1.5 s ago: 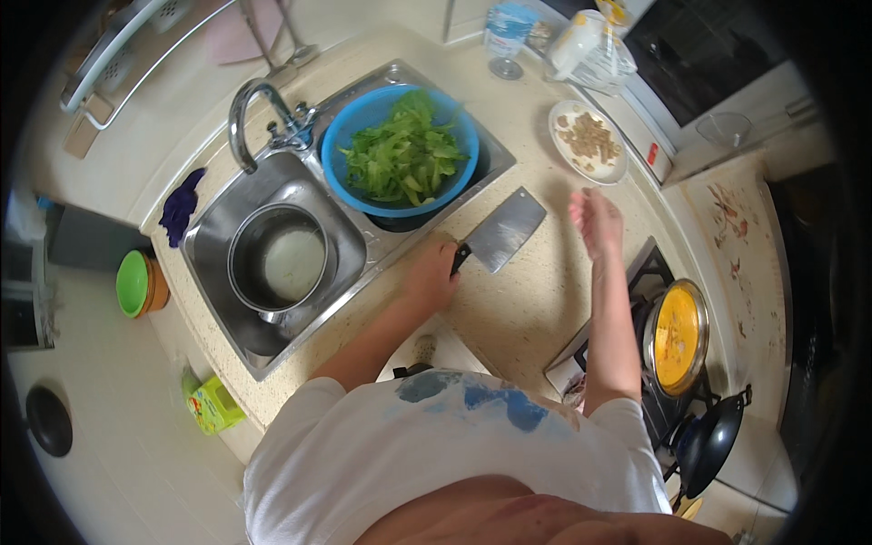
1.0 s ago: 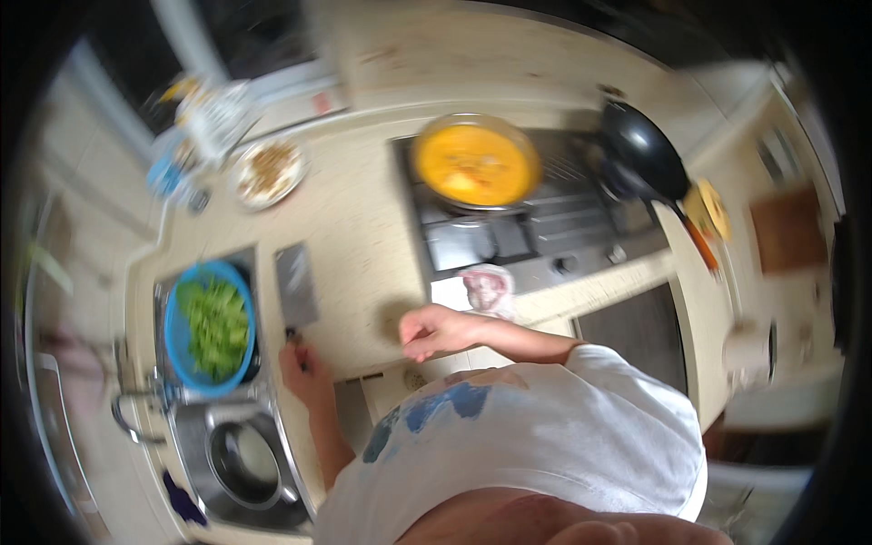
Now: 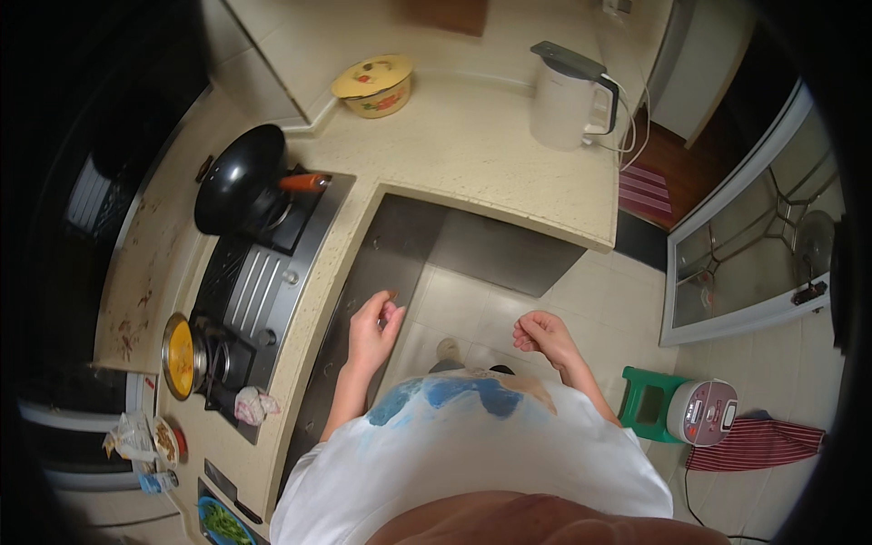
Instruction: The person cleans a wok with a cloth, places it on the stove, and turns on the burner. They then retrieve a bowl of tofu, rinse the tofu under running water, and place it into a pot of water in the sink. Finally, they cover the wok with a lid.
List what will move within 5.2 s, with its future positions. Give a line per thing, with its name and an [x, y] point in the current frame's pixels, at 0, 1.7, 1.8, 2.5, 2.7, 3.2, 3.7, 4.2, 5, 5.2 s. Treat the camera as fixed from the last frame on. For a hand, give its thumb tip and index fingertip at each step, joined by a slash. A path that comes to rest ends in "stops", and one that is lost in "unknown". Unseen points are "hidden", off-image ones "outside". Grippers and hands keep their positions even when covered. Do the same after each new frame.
left hand: [399, 313]/[392, 299] [667, 201]/[665, 194] [667, 196]/[665, 190] [635, 113]/[630, 111] [633, 109]/[626, 108] [601, 63]/[596, 63] [542, 27]/[538, 27] [497, 7]/[493, 7] [429, 1]/[426, 1] outside
right hand: [521, 321]/[515, 331] [715, 255]/[711, 258] [713, 249]/[710, 251] [674, 139]/[673, 144] [663, 127]/[662, 131] [628, 60]/[630, 66] [578, 35]/[579, 39] [530, 6]/[530, 9] outside outside

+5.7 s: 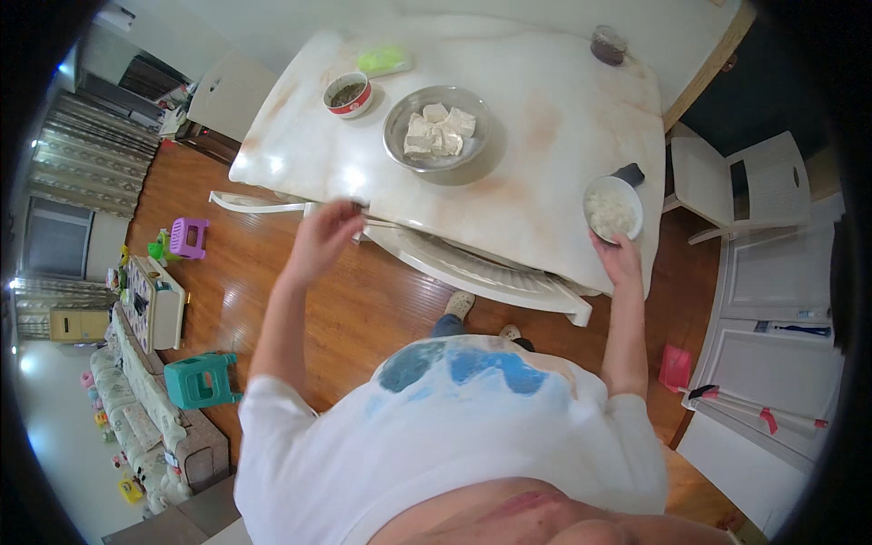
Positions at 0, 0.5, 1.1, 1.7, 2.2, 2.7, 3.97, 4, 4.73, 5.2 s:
stainless steel bowl: [436, 129] [442, 139] [544, 128] [602, 414] [630, 524] [647, 544] outside outside outside outside
white bowl of rice: [613, 210] [667, 371] [619, 466] outside outside outside outside outside outside outside
rectangular tofu piece: [461, 121] [464, 128] [571, 117] [629, 420] [632, 529] outside outside outside outside outside
small tofu piece: [435, 113] [436, 118] [536, 95] [632, 390] [650, 519] [657, 541] outside outside outside outside
large tofu block: [420, 138] [423, 143] [512, 125] [591, 394] [638, 510] [654, 534] outside outside outside outside
medium tofu block: [447, 140] [452, 152] [549, 142] [599, 411] [623, 515] [639, 537] outside outside outside outside
left hand: [360, 220]/[362, 209] [406, 159]/[408, 164] [480, 139]/[487, 135] [562, 400]/[579, 391] [633, 514]/[638, 512] [656, 537]/[654, 536] outside outside outside outside
right hand: [615, 232]/[609, 217] [650, 399]/[660, 381] [593, 475]/[608, 461] outside outside outside outside outside outside outside

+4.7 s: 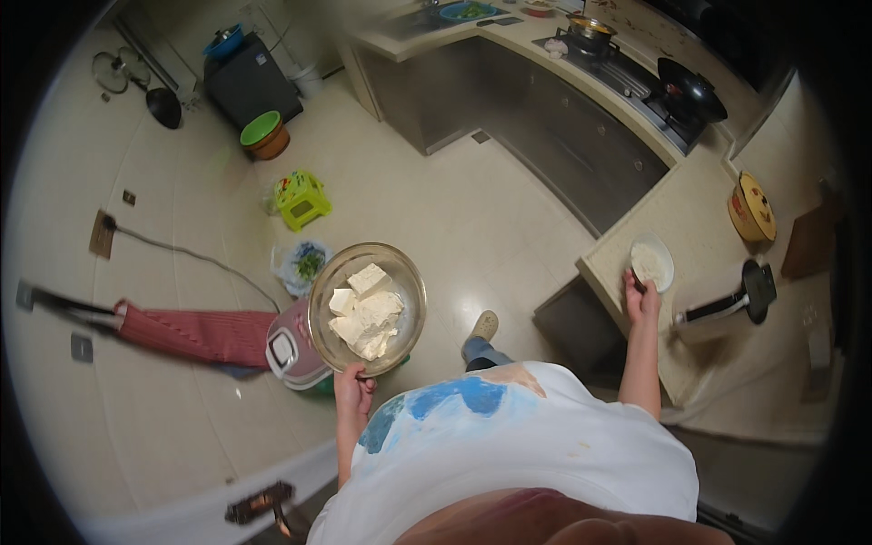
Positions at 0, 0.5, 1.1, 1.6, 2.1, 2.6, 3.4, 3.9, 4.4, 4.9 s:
stainless steel bowl: [367, 309] [389, 188] [460, 88] [461, 46] [436, 36] [426, 39] [441, 37] stops
rectangular tofu piece: [367, 278] [395, 161] [460, 55] [459, 17] [428, 8] [425, 15] [404, 56] [405, 29] stops
small tofu piece: [342, 301] [369, 182] [446, 72] [448, 33] [426, 26] [427, 27] [430, 28] [430, 27] [432, 33] [401, 56]
large tofu block: [360, 337] [380, 207] [444, 85] [448, 42] [428, 33] [422, 34] [431, 32] stops
medium tofu block: [383, 308] [403, 192] [466, 91] [468, 48] [443, 35] [435, 38] [447, 36] stops
left hand: [359, 362]/[357, 357] [373, 232]/[374, 237] [436, 105]/[439, 105] [440, 57]/[440, 61] [432, 28]/[425, 22] [441, 37]/[431, 31] [406, 62]/[399, 71] [433, 37]/[427, 37] [436, 37]/[428, 36] [402, 60]/[399, 58]
right hand: [640, 281]/[639, 269] [556, 210]/[551, 211] [517, 107]/[514, 114] [486, 54]/[480, 57] [454, 38]/[452, 40] [444, 36]/[441, 41] [457, 36]/[457, 40] stops

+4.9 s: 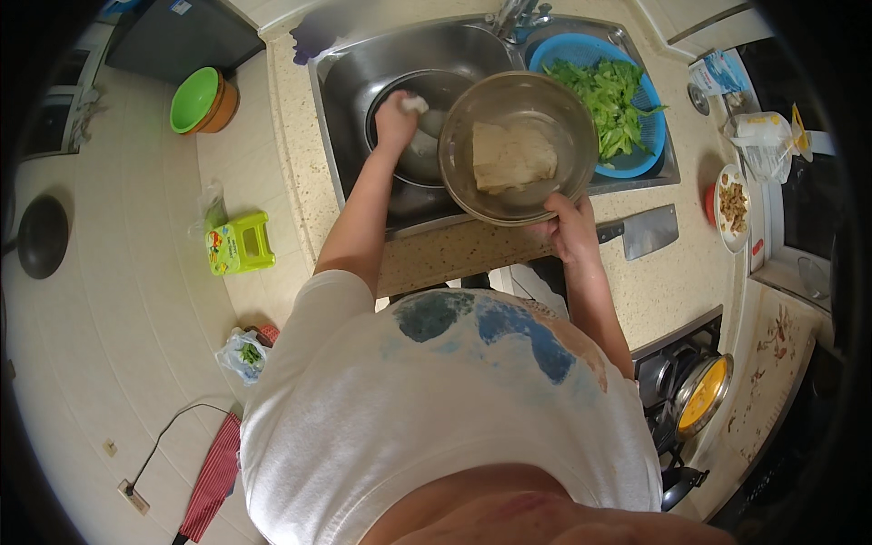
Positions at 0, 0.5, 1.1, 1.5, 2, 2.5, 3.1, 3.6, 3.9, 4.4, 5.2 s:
stainless steel bowl: [519, 147] [516, 145] [504, 152] [504, 149] [509, 146] [549, 153] [524, 143] [506, 132] [508, 131] [521, 124] [521, 120]
small tofu piece: [414, 105] [422, 131] hidden hidden hidden hidden hidden hidden hidden hidden hidden
large tofu block: [496, 157] [498, 163] [485, 172] [483, 166] [459, 145] [429, 119] [416, 119] stops
medium tofu block: [537, 154] [535, 152] [522, 158] [520, 154] [518, 152] [560, 160] [541, 152] [533, 141] [529, 160] [473, 150] hidden
left hand: [416, 110]/[414, 96] [508, 181]/[514, 126] [491, 186]/[486, 139] [478, 188]/[482, 148] [441, 151]/[456, 125] [419, 104]/[419, 109] [534, 149]/[515, 117] [546, 166]/[519, 118] [535, 179]/[514, 136] [480, 143]/[478, 128] [459, 124]/[459, 122]
right hand: [547, 198]/[551, 172] [548, 193]/[553, 168] [547, 193]/[547, 172] [545, 190]/[544, 168] [551, 182]/[544, 169] [583, 198]/[582, 180] [556, 190]/[565, 164] [537, 182]/[558, 151] [538, 179]/[560, 150] [548, 172]/[570, 148] [547, 171]/[580, 136]

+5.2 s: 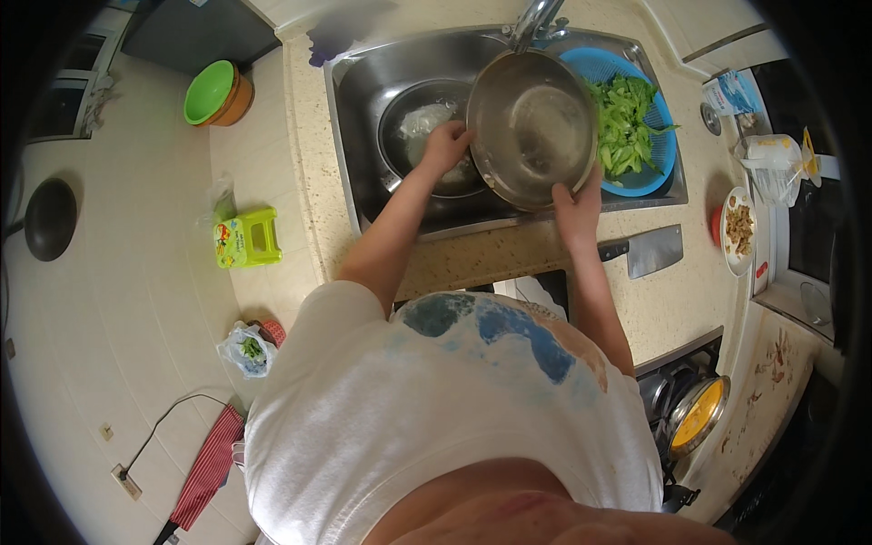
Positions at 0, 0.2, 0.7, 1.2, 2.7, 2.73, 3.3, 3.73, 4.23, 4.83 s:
stainless steel bowl: [533, 129] [509, 125] [485, 116] [445, 131] [476, 119] [477, 119] [469, 131] [473, 126] [469, 134] [469, 134]
left hand: [471, 131]/[471, 128] [465, 139]/[465, 129] [448, 147]/[445, 122] [392, 155]/[383, 115] [508, 154]/[512, 142] [506, 163]/[512, 151] [457, 110]/[464, 98] [504, 176]/[519, 156] [458, 110]/[462, 92] [507, 154]/[518, 141]
right hand: [556, 182]/[590, 149] [525, 181]/[565, 144] [489, 180]/[537, 136] [553, 58]/[559, 52] [518, 156]/[515, 148] [520, 156]/[517, 148] [507, 167]/[508, 154] [513, 164]/[515, 156] [508, 173]/[504, 157] [510, 178]/[505, 161]

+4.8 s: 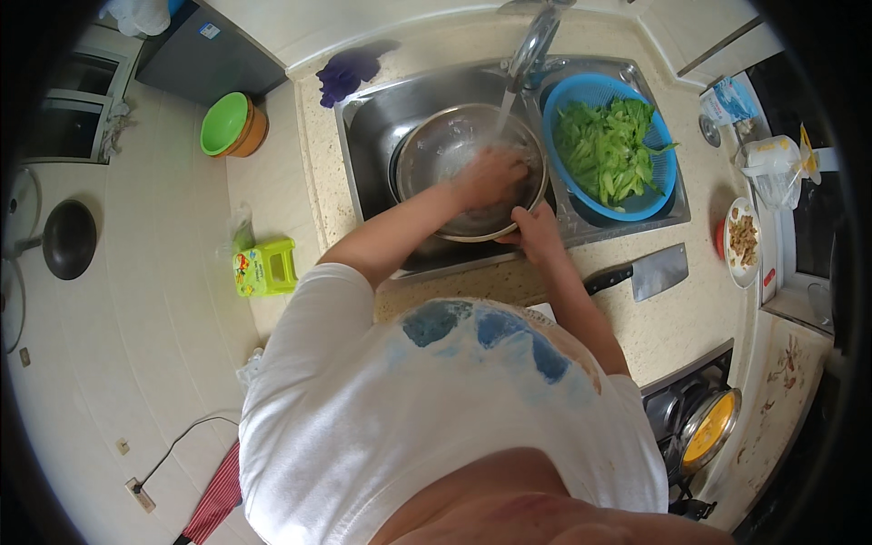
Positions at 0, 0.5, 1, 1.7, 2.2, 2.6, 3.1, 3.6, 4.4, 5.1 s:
stainless steel bowl: [471, 172] [491, 166] [488, 174] [479, 194] [503, 191] [530, 182] [525, 178] [565, 214] [582, 260] [582, 258]
left hand: [509, 187]/[520, 174] [464, 209]/[469, 187] [435, 191]/[437, 170] [423, 210]/[424, 186] [444, 205]/[444, 183] [480, 178]/[478, 169] [513, 197]/[513, 177] [515, 204]/[524, 185] [431, 179]/[414, 156] [434, 185]/[439, 180]
right hand: [512, 212]/[508, 195] [525, 202]/[531, 181] [531, 199]/[533, 183] [552, 63]/[555, 78] [572, 112]/[563, 113] [564, 205]/[573, 175] [512, 210]/[566, 163] [599, 287]/[634, 223] [624, 323]/[631, 296] [624, 320]/[632, 294]

